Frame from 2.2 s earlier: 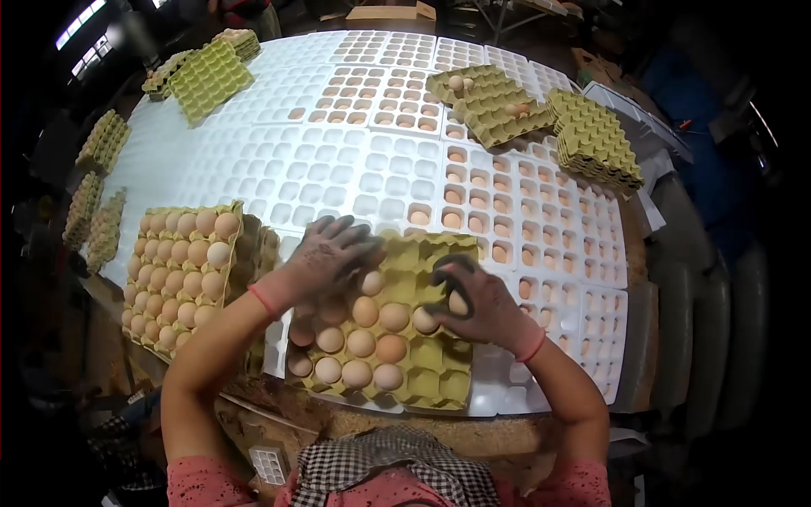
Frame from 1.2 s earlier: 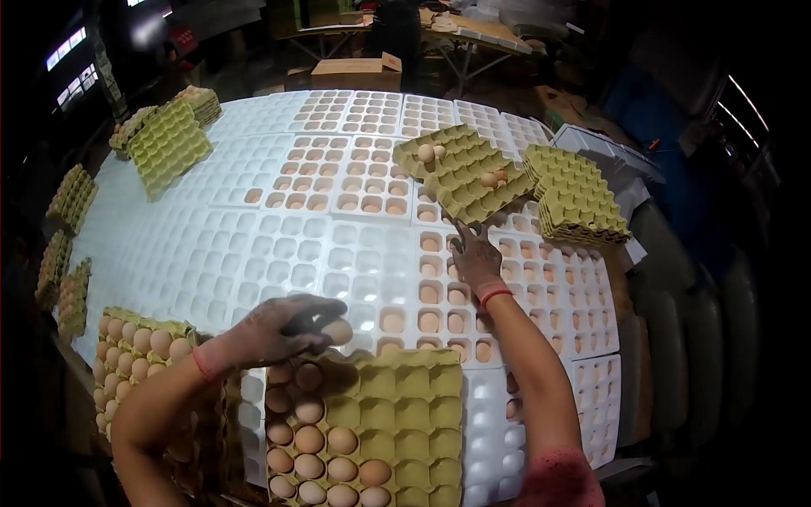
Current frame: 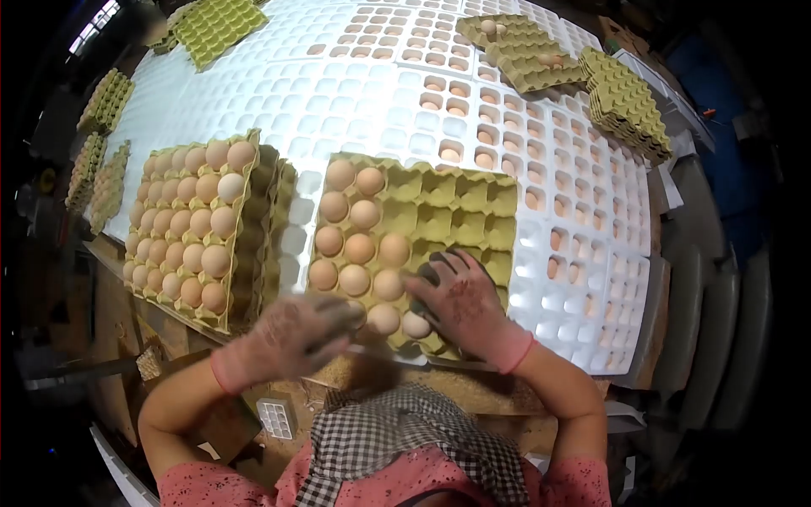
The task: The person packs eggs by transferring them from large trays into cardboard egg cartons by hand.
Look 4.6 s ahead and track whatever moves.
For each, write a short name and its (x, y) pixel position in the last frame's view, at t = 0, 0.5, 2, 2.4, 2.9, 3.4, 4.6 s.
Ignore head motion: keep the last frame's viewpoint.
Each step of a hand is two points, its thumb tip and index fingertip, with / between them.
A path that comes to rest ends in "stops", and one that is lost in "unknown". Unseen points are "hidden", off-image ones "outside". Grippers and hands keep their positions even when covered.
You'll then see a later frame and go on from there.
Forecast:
left hand: (346, 343)/(356, 314) (384, 369)/(381, 354) (480, 229)/(505, 183) (554, 231)/(557, 220) (567, 317)/(578, 309) (306, 128)/(307, 102) (340, 206)/(362, 169)
right hand: (419, 307)/(415, 276) (449, 406)/(455, 387) (539, 263)/(553, 242) (600, 259)/(609, 248) (600, 276)/(606, 266) (389, 177)/(383, 150) (503, 297)/(525, 269)

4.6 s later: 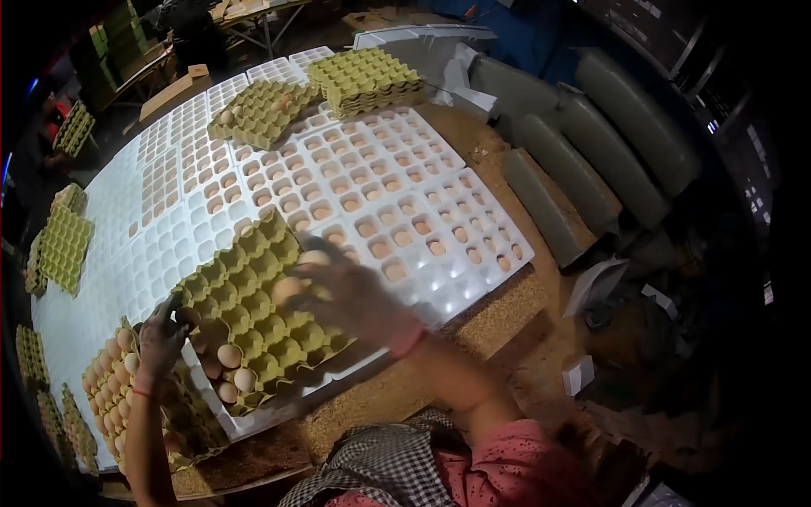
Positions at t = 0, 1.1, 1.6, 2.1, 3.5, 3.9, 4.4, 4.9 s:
green pulp egg tray: (264, 311) (264, 311) (264, 311) (264, 311) (264, 311) (256, 315) (293, 192) (363, 8)
left hand: (189, 330)/(184, 298) (255, 403)/(219, 377) (191, 380)/(179, 368) (200, 410)/(165, 384) (414, 323)/(397, 290) (205, 388)/(193, 384) (214, 264)/(199, 238) (276, 256)/(259, 222)
right hand: (301, 307)/(307, 277) (268, 366)/(250, 350) (224, 360)/(216, 334) (209, 346)/(202, 319) (466, 268)/(474, 242) (339, 334)/(346, 288) (398, 223)/(384, 204) (385, 41)/(378, 43)

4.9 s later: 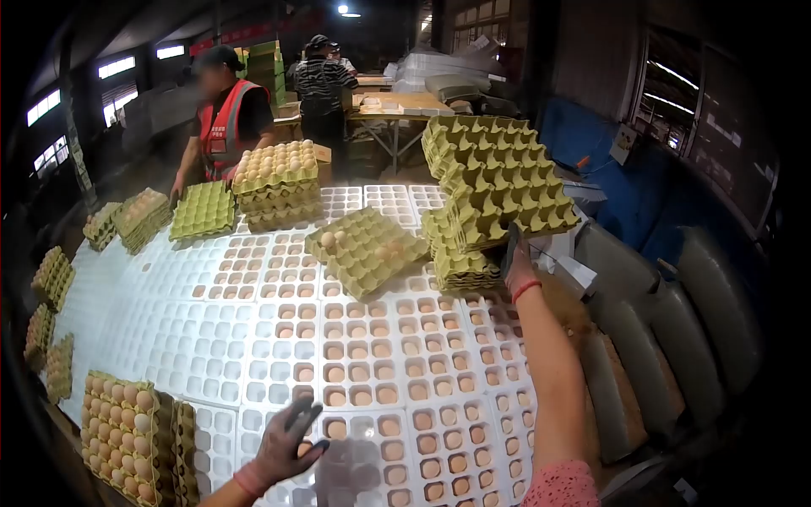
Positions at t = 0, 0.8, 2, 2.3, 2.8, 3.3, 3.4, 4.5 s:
green pulp egg tray: (497, 177) (475, 232) stops
left hand: (321, 443)/(315, 409) outside/(273, 490) (90, 455)/(86, 439) (126, 472)/(122, 455) (200, 466)/(211, 444) (280, 435)/(290, 423) (253, 429)/(265, 413) (109, 398)/(114, 385)
right hand: (511, 229)/(503, 225) (414, 336)/(425, 312) (124, 469)/(125, 440) (143, 444)/(145, 437) (335, 453)/(349, 441) (348, 423)/(356, 416) (353, 423)/(360, 413) (124, 423)/(123, 403)

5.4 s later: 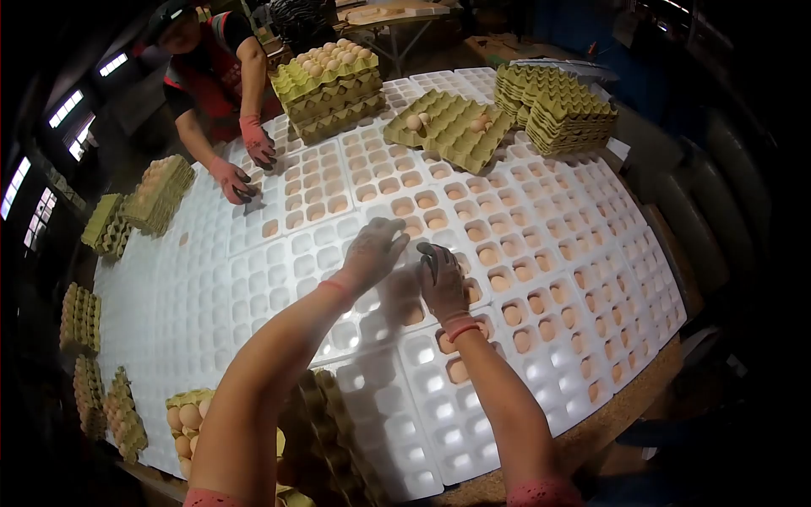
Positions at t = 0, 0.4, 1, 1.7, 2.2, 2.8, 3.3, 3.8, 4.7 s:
left hand: (405, 247)/(403, 229) (232, 267)/(240, 238) (204, 430)/(201, 401) (187, 415)/(193, 384) (339, 229)/(336, 219) (308, 202)/(312, 201) (117, 402)/(115, 382) (145, 427)/(145, 405) (209, 325)/(214, 295)
right hand: (418, 266)/(422, 252) (369, 293)/(364, 269) (284, 494)/(269, 461) (347, 320)/(360, 286) (369, 227)/(377, 215) (368, 215)/(378, 193) (179, 432)/(161, 416) (196, 461)/(194, 430) (315, 236)/(331, 222)

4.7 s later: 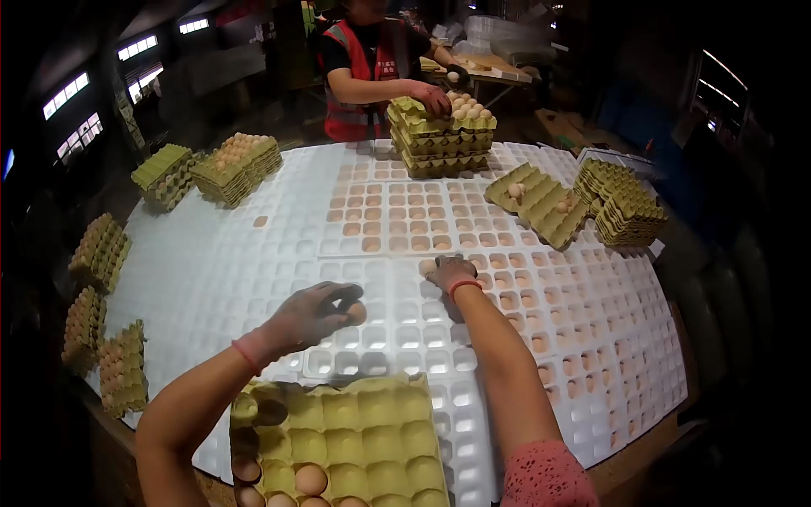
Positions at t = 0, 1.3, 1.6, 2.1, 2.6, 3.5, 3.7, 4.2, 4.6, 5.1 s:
brown egg: outside outside outside (314, 503) (366, 484) hidden hidden hidden hidden hidden
left hand: (342, 321)/(353, 293) (171, 412)/(158, 373) (238, 486)/(239, 456) outside/(247, 498) outside/(285, 499) (458, 295)/(453, 286) (450, 298)/(451, 284) (172, 409)/(173, 376) outside/(247, 502) outside
right hand: (424, 265)/(437, 257) (340, 384)/(337, 351) (308, 495)/(288, 481) outside/(323, 491) outside/(381, 498) (461, 323)/(466, 309) (476, 295)/(478, 285) (348, 427)/(333, 401) outside outside

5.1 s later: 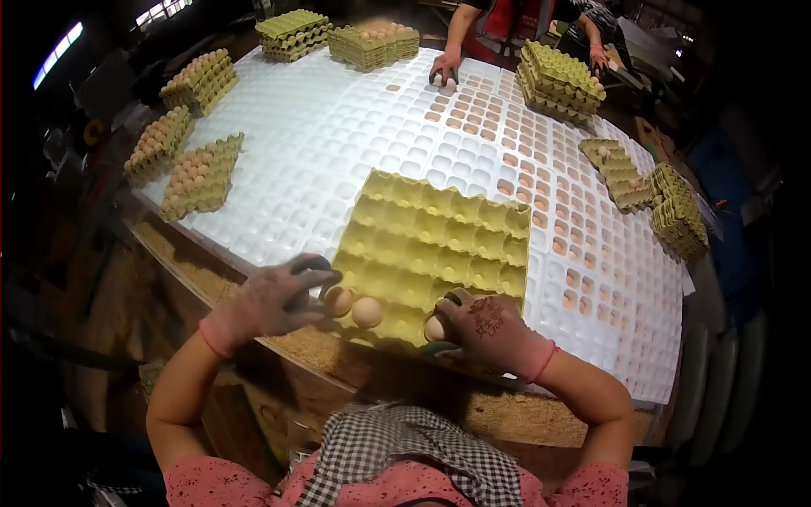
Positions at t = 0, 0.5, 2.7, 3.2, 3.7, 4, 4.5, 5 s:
green pulp egg tray: (431, 260) (431, 260) (595, 239) stops
left hand: (321, 309)/(332, 277) (329, 318)/(346, 278) (398, 324)/(396, 285) (437, 370)/(454, 340) (458, 336)/(472, 307) (466, 333)/(469, 315) (549, 265)/(552, 252) (562, 216)/(556, 210)
right hand: (441, 339)/(451, 306) (395, 307)/(391, 280) (630, 278)/(640, 269) (505, 359)/(505, 338) (514, 319)/(522, 278) (521, 302)/(534, 273) (570, 287)/(578, 270) (568, 284)/(580, 266)

